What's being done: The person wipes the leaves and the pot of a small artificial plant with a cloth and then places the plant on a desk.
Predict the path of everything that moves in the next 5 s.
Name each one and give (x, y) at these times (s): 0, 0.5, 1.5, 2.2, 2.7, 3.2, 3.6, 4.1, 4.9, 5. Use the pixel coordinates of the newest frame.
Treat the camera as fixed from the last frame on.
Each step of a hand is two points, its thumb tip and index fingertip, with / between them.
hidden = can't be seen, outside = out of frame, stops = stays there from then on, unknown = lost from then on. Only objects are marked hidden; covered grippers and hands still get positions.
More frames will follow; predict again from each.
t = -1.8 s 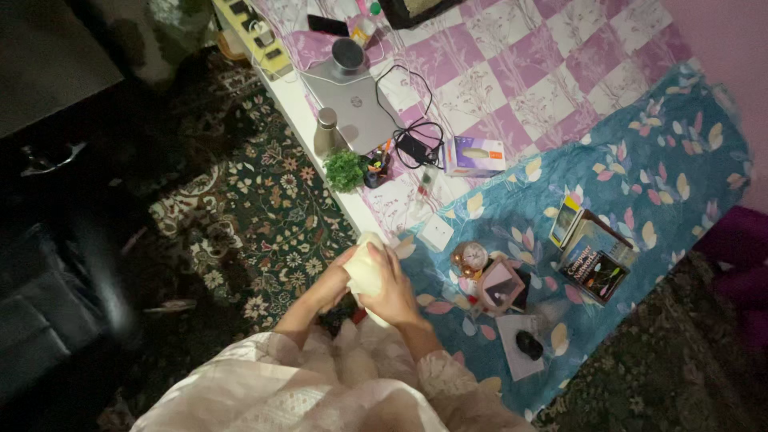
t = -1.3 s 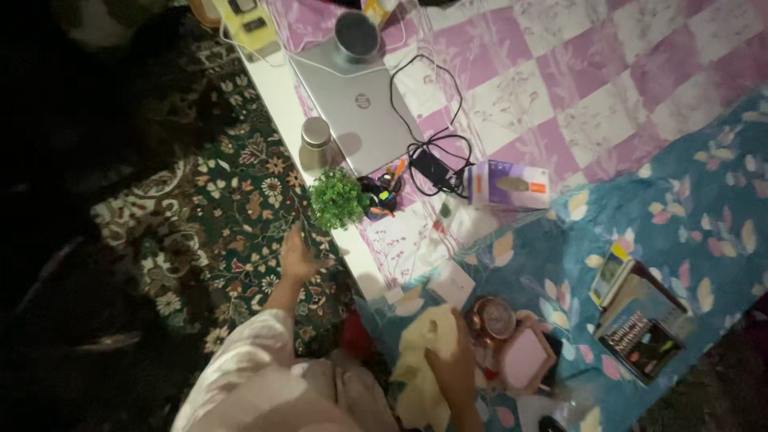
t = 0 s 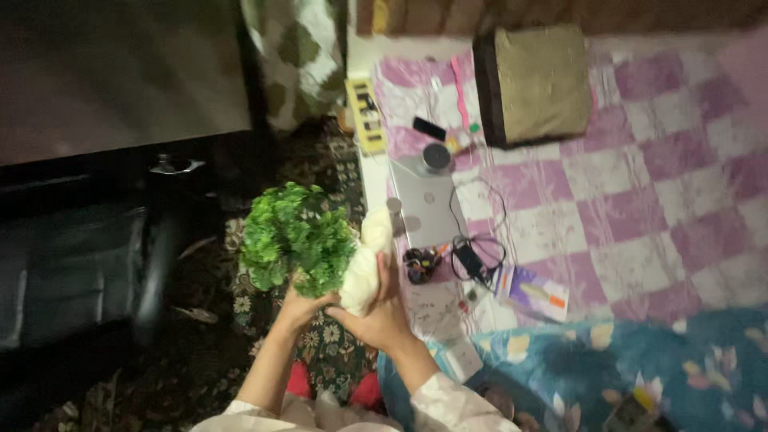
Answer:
small artificial green plant in white pot: (300, 242) (104, 296) outside outside outside outside outside outside outside outside
pale yellow cloth: (365, 264) (204, 369) outside outside outside outside outside outside outside outside
left hand: (338, 295)/(323, 259) (194, 323)/(186, 296) outside/(36, 389) outside/(68, 420) (99, 426)/(26, 406) outside outside outside outside outside
right hand: (333, 312)/(384, 254) (180, 343)/(193, 282) outside outside (138, 409)/(156, 354) outside outside outside outside outside

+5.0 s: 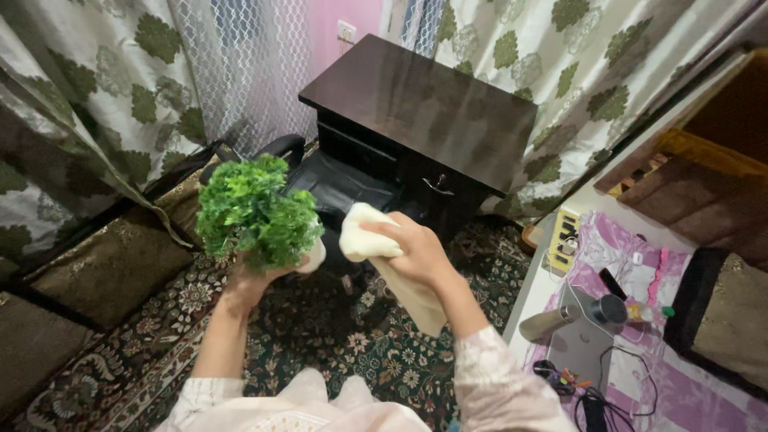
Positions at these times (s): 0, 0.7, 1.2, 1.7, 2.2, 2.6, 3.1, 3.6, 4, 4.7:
small artificial green plant in white pot: (260, 217) (252, 199) (245, 190) (252, 192) (285, 188) (308, 191) (302, 222) (246, 197) (251, 193) (253, 189)
pale yellow cloth: (377, 246) (323, 287) (307, 256) (311, 266) (304, 315) (359, 260) (346, 296) (363, 231) (346, 218) (366, 206)
left hand: (260, 235)/(290, 219) (299, 238)/(305, 235) (285, 227)/(300, 221) (280, 239)/(307, 236) (304, 239)/(298, 218) (343, 246)/(339, 225) (351, 246)/(343, 229) (307, 222)/(297, 207) (317, 212)/(302, 202) (314, 200)/(294, 193)
right hand: (367, 255)/(358, 223) (312, 258)/(324, 212) (299, 269)/(321, 230) (298, 271)/(329, 234) (341, 255)/(323, 236) (334, 261)/(373, 241) (367, 250)/(349, 258) (350, 224)/(379, 188) (339, 207)/(339, 183) (348, 211)/(393, 152)

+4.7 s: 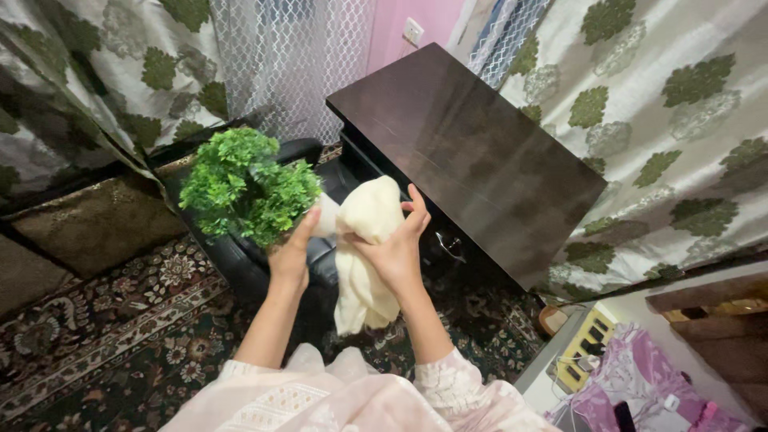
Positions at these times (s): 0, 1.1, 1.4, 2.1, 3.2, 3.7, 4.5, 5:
small artificial green plant in white pot: (256, 190) (233, 201) (265, 199) (251, 198) (248, 203) (256, 194) (275, 201) (246, 203)
pale yellow cloth: (367, 240) (376, 248) (350, 264) (345, 243) (340, 227) (343, 231) (358, 233) (356, 246)
left hand: (316, 216)/(301, 201) (294, 217)/(279, 207) (327, 223)/(313, 213) (316, 224)/(303, 211) (306, 244)/(292, 222) (300, 244)/(291, 216) (309, 263)/(306, 238) (287, 236)/(300, 214)
right hand: (347, 239)/(415, 188) (389, 265)/(393, 238) (354, 261)/(365, 221) (333, 242)/(346, 205) (331, 226)/(337, 191) (331, 232)/(340, 197) (343, 233)/(357, 200) (344, 245)/(362, 216)

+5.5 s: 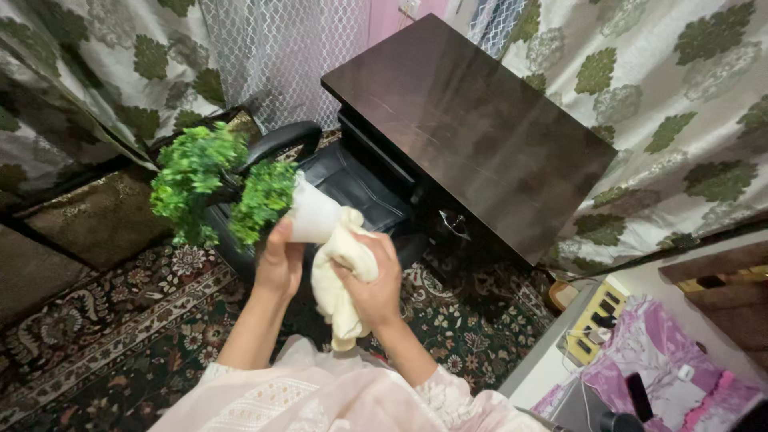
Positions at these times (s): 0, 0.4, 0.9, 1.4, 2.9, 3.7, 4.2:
small artificial green plant in white pot: (240, 192) (233, 186) (244, 177) (321, 198) (263, 208) (280, 223) (262, 212)
pale yellow cloth: (342, 270) (350, 262) (329, 259) (417, 172) (299, 228) (288, 148) (337, 158)
left hand: (283, 223)/(308, 207) (297, 227)/(292, 208) (303, 226)/(294, 208) (317, 227)/(286, 185) (292, 249)/(284, 238) (298, 270)/(290, 238) (287, 261)/(283, 237)
right hand: (343, 261)/(357, 233) (348, 265)/(360, 232) (318, 262)/(326, 226) (427, 187)/(430, 136) (317, 247)/(277, 227) (317, 182)/(267, 162) (338, 181)/(318, 142)

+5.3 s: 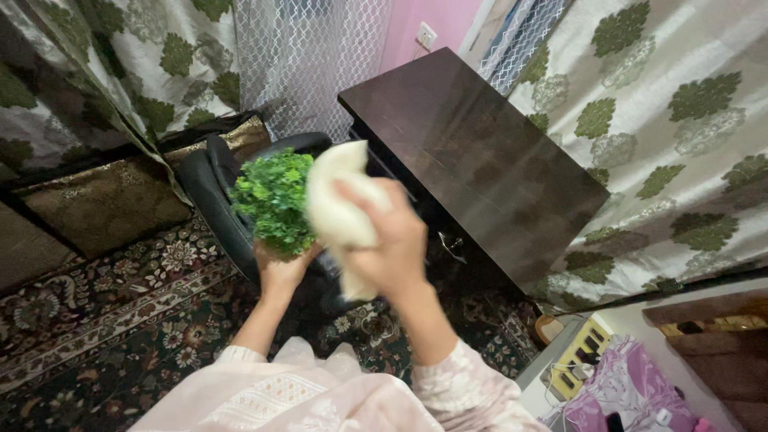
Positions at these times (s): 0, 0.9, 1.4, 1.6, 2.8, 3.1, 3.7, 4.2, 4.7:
small artificial green plant in white pot: (275, 202) (259, 198) (291, 208) (286, 203) (325, 194) (305, 189) (288, 187) (291, 183) (284, 205)
pale yellow cloth: (340, 210) (377, 224) (369, 263) (360, 282) (416, 138) (343, 247) (339, 252) (330, 227) (305, 176)
left hand: (326, 240)/(298, 224) (307, 230)/(297, 212) (307, 268)/(312, 243) (298, 272)/(305, 249) (308, 246)/(299, 214) (293, 237)/(284, 216) (266, 231)/(289, 228) (262, 221)/(289, 216) (277, 228)/(284, 214)
right hand: (337, 234)/(339, 190) (376, 232)/(375, 196) (358, 238)/(364, 215) (369, 245)/(354, 231) (400, 180)/(422, 122) (366, 267)/(331, 257) (376, 267)/(327, 268) (368, 237)/(320, 238) (352, 202)/(298, 197)

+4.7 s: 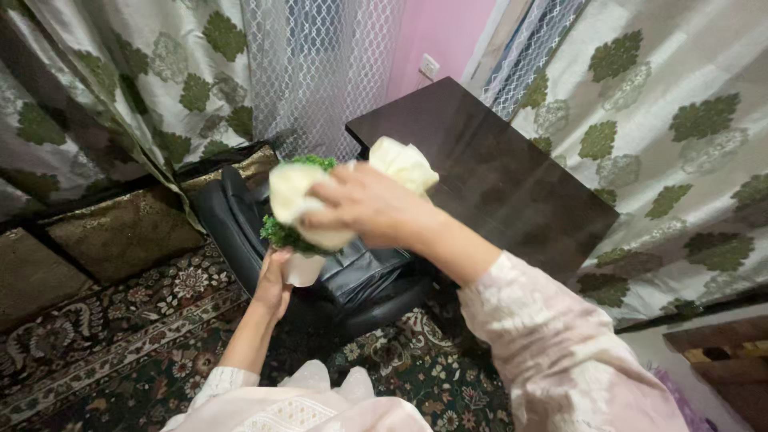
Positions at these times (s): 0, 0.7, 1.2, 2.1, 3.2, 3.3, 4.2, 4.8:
small artificial green plant in white pot: (292, 228) (264, 203) (264, 201) (270, 191) (297, 206) (279, 202) (293, 210) (293, 217)
pale yellow cloth: (310, 202) (316, 253) (303, 271) (330, 264) (369, 252) (351, 247) (357, 262) (377, 271)
left hand: (284, 251)/(292, 236) (258, 252)/(272, 248) (255, 254)/(285, 245) (285, 252)/(296, 248) (319, 258)/(317, 242) (308, 251)/(324, 252) (304, 258)/(333, 247) (335, 274)/(315, 241)
right hand: (356, 225)/(303, 223) (358, 262)/(305, 261) (340, 287)/(290, 287) (342, 288)/(324, 254) (351, 269)/(380, 221) (330, 291)/(364, 236) (340, 285)/(371, 222) (362, 260)/(394, 225)

